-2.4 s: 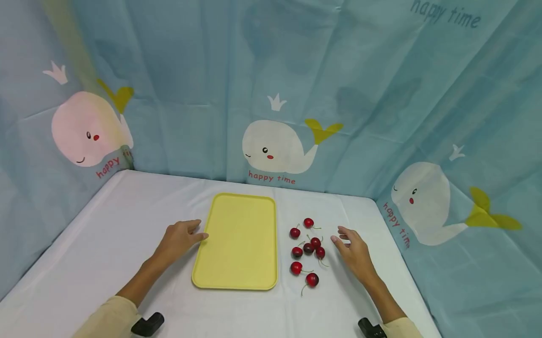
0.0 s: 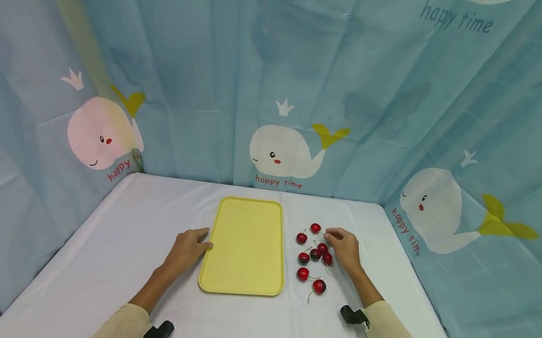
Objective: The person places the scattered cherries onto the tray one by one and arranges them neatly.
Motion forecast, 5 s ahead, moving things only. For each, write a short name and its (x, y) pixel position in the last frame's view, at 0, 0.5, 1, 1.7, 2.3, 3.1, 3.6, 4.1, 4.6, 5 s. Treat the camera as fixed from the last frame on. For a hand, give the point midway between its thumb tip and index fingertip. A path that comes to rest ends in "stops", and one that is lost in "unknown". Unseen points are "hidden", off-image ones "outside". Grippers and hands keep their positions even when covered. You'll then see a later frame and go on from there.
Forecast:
red cherry with stem: (315, 228) (317, 230) (313, 229) (303, 228) (294, 229) (278, 234) (268, 235) (263, 235) (255, 235) (251, 234)
right hand: (322, 234) (323, 235) (321, 236) (311, 235) (302, 236) (287, 241) (278, 241) (272, 241) (264, 239) (259, 238)

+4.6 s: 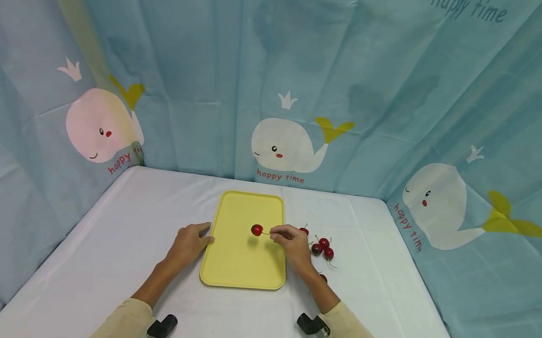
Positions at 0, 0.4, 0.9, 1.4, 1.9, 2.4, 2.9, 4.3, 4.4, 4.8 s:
red cherry with stem: (257, 230) (252, 230) (243, 229) (235, 228) (229, 230) stops
right hand: (265, 234) (260, 234) (250, 233) (242, 232) (236, 233) (233, 233) (236, 233) (275, 239) (278, 240) (287, 245)

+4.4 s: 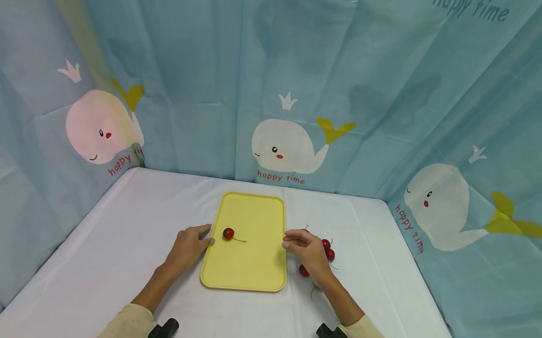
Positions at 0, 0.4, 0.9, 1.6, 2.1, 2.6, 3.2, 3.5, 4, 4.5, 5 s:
right hand: (279, 241) (288, 247) (298, 256) (320, 257) (320, 264) (320, 269) (316, 272) (313, 274) (313, 277) (305, 280) (306, 281)

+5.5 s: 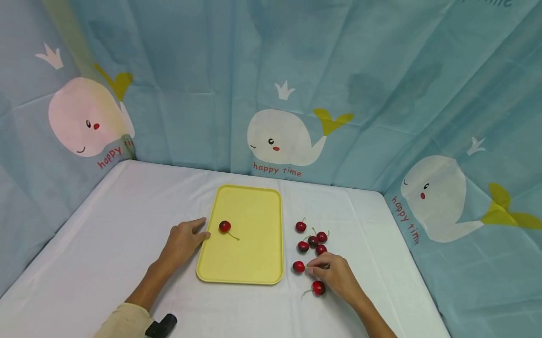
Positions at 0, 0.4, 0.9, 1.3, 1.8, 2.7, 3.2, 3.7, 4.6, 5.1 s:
red cherry with stem: (298, 267) (296, 263) (289, 255) (280, 255) (270, 253) (251, 254) (241, 254) (232, 252) (222, 248) (219, 247)
right hand: (302, 272) (300, 268) (293, 262) (284, 260) (273, 258) (255, 259) (245, 259) (236, 257) (227, 253) (224, 253)

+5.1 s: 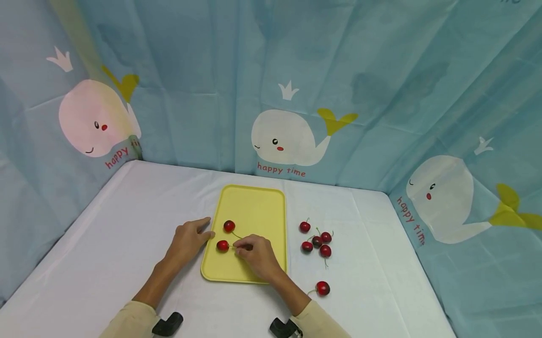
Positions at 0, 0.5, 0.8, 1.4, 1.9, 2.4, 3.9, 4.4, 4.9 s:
red cherry with stem: (223, 246) (222, 250) (221, 261) (217, 257) stops
right hand: (228, 252) (228, 253) (231, 254) (243, 255) (258, 256) (271, 258) (304, 268) (313, 273) (317, 276)

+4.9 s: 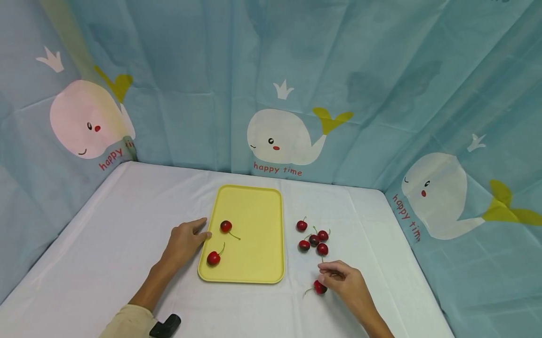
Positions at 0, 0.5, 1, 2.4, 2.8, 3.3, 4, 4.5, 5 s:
dark red cherry with stem: (320, 286) (320, 286) (319, 287) (314, 279) (314, 278) (313, 283) (309, 279) (298, 278) (285, 273)
right hand: (315, 275) (316, 281) (314, 284) (308, 287) (311, 285) (313, 287) (309, 282) (298, 280) (284, 275)

